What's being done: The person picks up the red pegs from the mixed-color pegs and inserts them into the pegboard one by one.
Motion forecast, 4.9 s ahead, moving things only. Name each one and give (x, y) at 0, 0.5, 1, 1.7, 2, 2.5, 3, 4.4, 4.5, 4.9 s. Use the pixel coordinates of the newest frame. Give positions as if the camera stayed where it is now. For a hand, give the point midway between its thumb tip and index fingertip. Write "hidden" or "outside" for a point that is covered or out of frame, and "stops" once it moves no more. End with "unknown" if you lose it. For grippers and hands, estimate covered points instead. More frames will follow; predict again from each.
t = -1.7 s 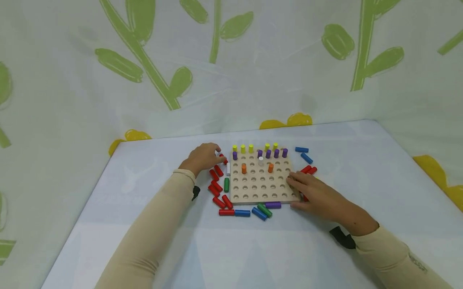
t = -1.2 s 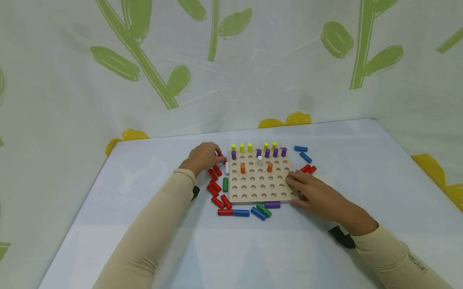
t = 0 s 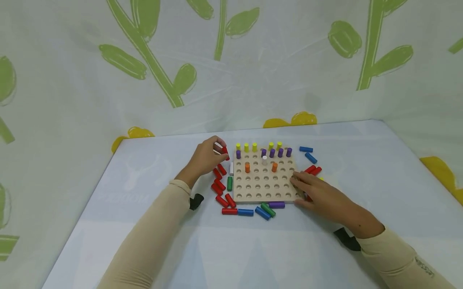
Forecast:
red wooden peg: (225, 153) (228, 167) (234, 179) (237, 184) stops
left hand: (226, 152) (229, 169) (234, 180) (239, 186) (238, 187) (240, 186) (223, 164) stops

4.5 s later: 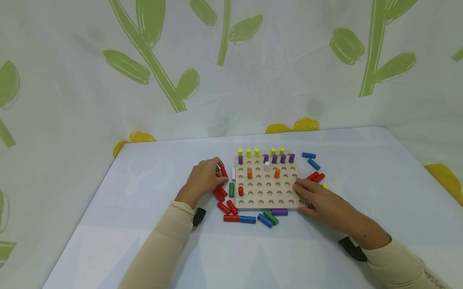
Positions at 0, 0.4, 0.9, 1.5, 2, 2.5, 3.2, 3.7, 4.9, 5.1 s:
red wooden peg: (224, 173) (224, 172) (227, 167) (225, 167) (228, 175) (233, 183) (238, 192) (239, 197) stops
left hand: (224, 175) (224, 172) (227, 166) (225, 167) (228, 175) (233, 184) (238, 196) (240, 200) (235, 194) (227, 188)

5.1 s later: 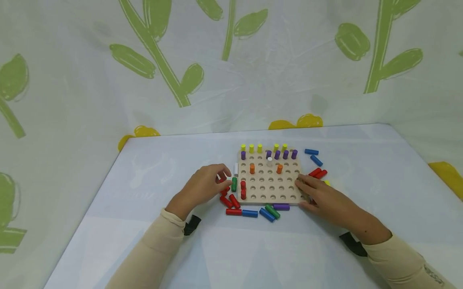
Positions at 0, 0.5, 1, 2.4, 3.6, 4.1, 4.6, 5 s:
red wooden peg: (221, 174) (221, 174) (220, 173) (223, 173) (233, 164) (244, 166) (252, 172) (252, 177)
left hand: (230, 183) (218, 173) (220, 174) (223, 174) (235, 163) (245, 165) (251, 171) (253, 179)

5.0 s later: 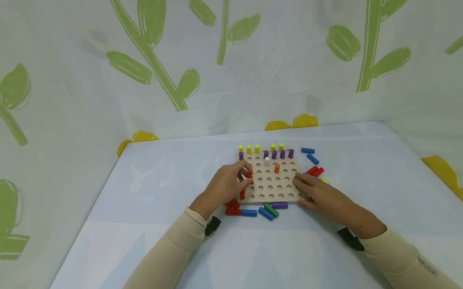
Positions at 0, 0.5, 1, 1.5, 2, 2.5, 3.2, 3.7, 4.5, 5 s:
red wooden peg: (250, 177) (250, 181) (251, 182) stops
left hand: (251, 179) (251, 183) (251, 185) (251, 185) (252, 186) (252, 185) (231, 173) (223, 181) stops

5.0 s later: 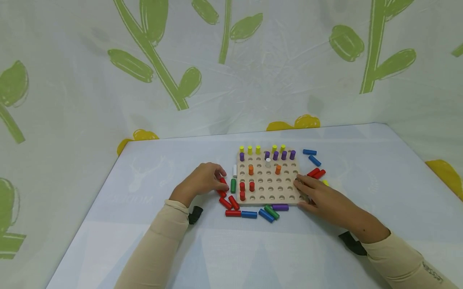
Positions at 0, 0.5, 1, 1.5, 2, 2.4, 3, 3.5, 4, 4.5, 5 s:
red wooden peg: (224, 184) (224, 181) (225, 179) (226, 177) (230, 175) (236, 178) (245, 183) (249, 189) (251, 193) stops
left hand: (225, 185) (226, 184) (226, 180) (227, 178) (231, 177) (237, 179) (246, 184) (250, 192) (251, 196) stops

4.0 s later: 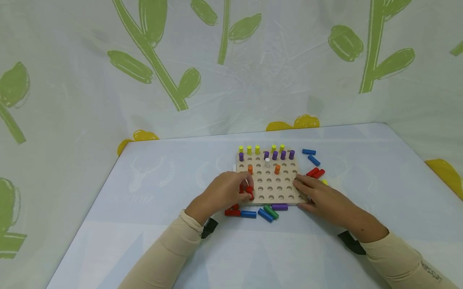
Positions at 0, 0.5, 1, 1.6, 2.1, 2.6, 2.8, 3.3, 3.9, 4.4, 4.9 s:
left hand: (250, 196) (251, 197) (251, 198) (251, 198) (238, 189) (224, 187) (223, 189) (219, 192) (220, 194) (222, 191) (223, 188)

